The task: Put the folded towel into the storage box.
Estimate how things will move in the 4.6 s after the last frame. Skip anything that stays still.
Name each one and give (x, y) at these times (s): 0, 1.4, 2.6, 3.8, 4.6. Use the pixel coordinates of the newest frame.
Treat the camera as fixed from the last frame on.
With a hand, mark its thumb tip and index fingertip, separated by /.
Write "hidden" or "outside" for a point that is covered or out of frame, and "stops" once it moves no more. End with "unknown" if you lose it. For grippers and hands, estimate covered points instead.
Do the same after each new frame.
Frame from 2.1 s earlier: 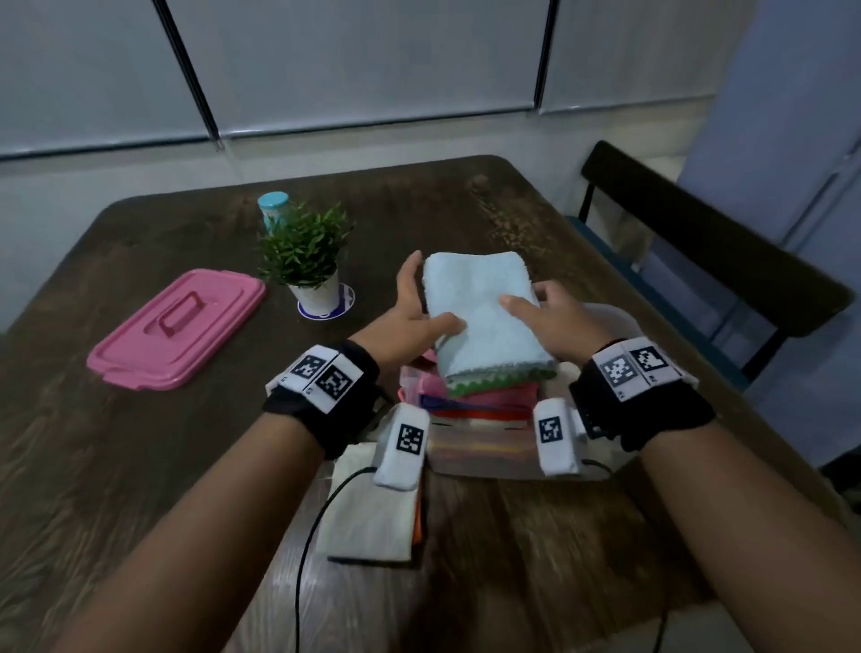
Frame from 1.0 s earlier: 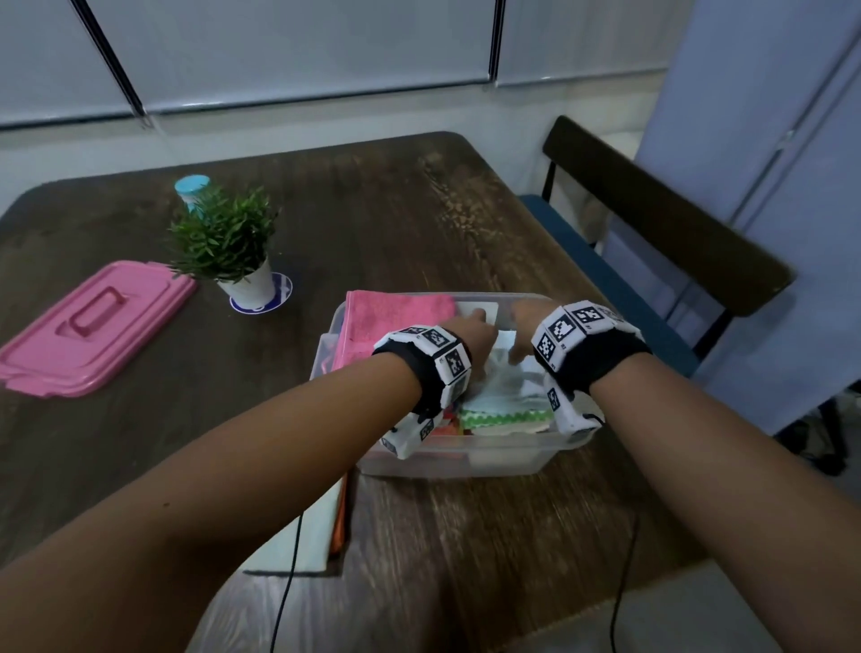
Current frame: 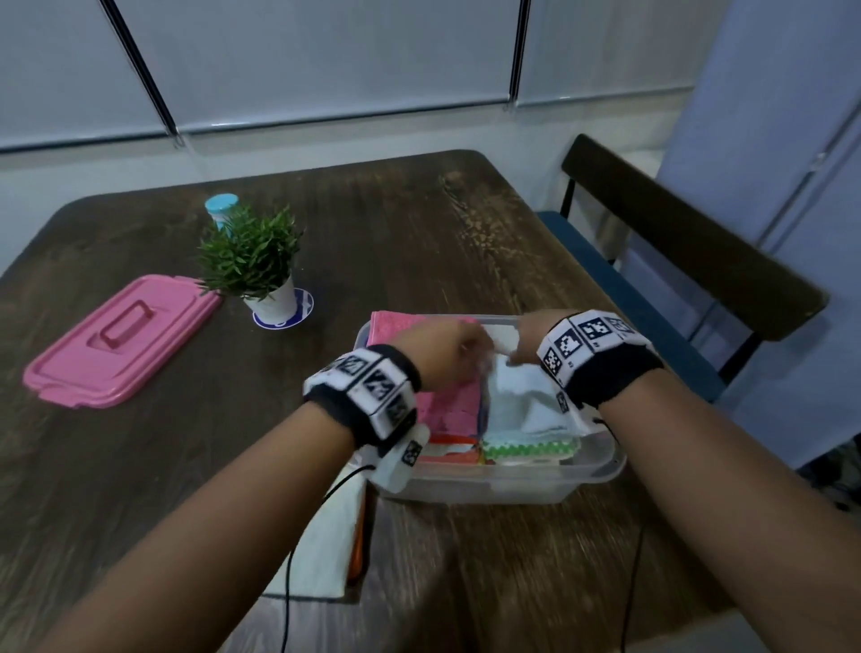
cream folded towel: (328, 541) (301, 536) (522, 359) (511, 396) (506, 394)
left hand: (475, 351)/(489, 348) (296, 515)/(294, 519) (488, 371)/(477, 303) (490, 399)/(482, 376) (478, 362)/(492, 363)
right hand: (500, 366)/(517, 344) (318, 539)/(317, 500) (542, 331)/(564, 321) (525, 425)/(522, 378) (504, 408)/(512, 366)

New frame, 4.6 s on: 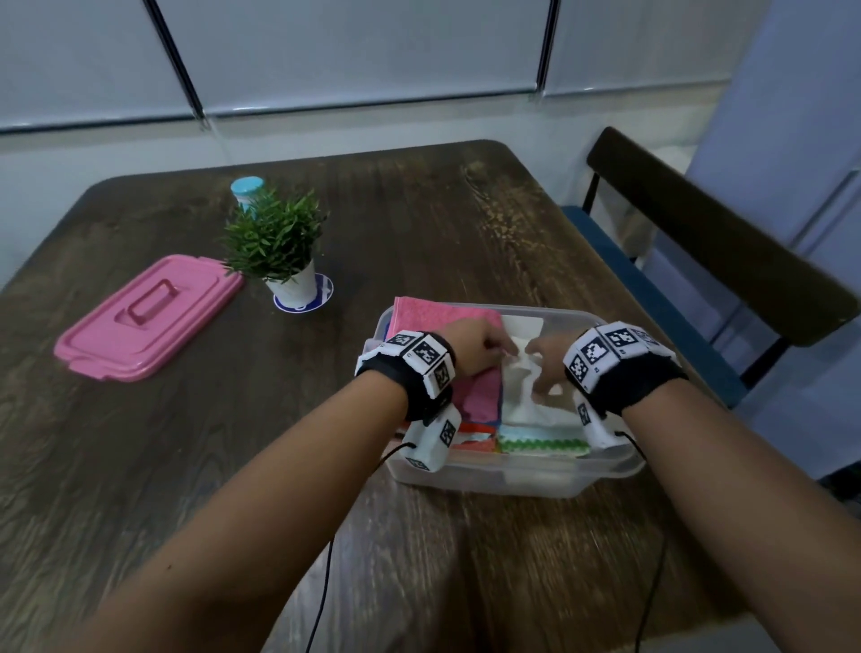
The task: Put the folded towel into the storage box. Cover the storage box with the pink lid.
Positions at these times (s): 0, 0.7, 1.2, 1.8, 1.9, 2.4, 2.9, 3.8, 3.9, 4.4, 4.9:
pink lid with handle: (151, 312) (151, 312) (151, 312) (142, 394) (148, 413) (139, 379) (284, 295) (488, 363) (490, 363) (482, 365) (401, 338)
clear plastic storage box: (504, 424) (504, 424) (504, 424) (504, 424) (504, 424) (504, 424) (504, 424) (504, 424) (504, 424) (479, 467) (408, 438)
left hand: (500, 352)/(513, 354) (150, 394)/(145, 373) (152, 396)/(137, 361) (157, 409)/(134, 400) (161, 423)/(148, 420) (122, 407)/(131, 411) (225, 285)/(241, 300) (393, 359)/(347, 335) (388, 357)/(356, 340) (383, 353)/(351, 350) (295, 349)/(283, 365)
right hand: (523, 399)/(532, 358) (197, 362)/(204, 348) (152, 372)/(144, 349) (177, 436)/(187, 436) (189, 459)/(197, 460) (186, 410)/(185, 409) (367, 233)/(422, 204) (603, 359)/(612, 345) (606, 368)/(611, 359) (592, 373)/(592, 350) (510, 331)/(525, 328)

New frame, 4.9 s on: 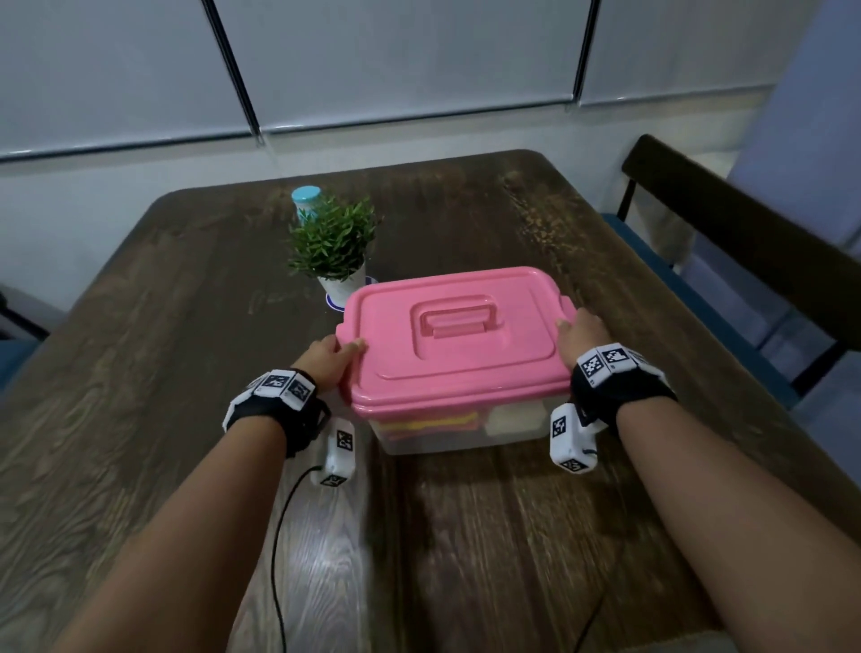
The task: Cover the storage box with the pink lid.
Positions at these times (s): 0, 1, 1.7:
left hand: (360, 339)/(346, 356) (360, 320)/(342, 340) (366, 322)/(356, 363)
right hand: (564, 325)/(577, 323) (554, 316)/(573, 315) (545, 316)/(594, 334)

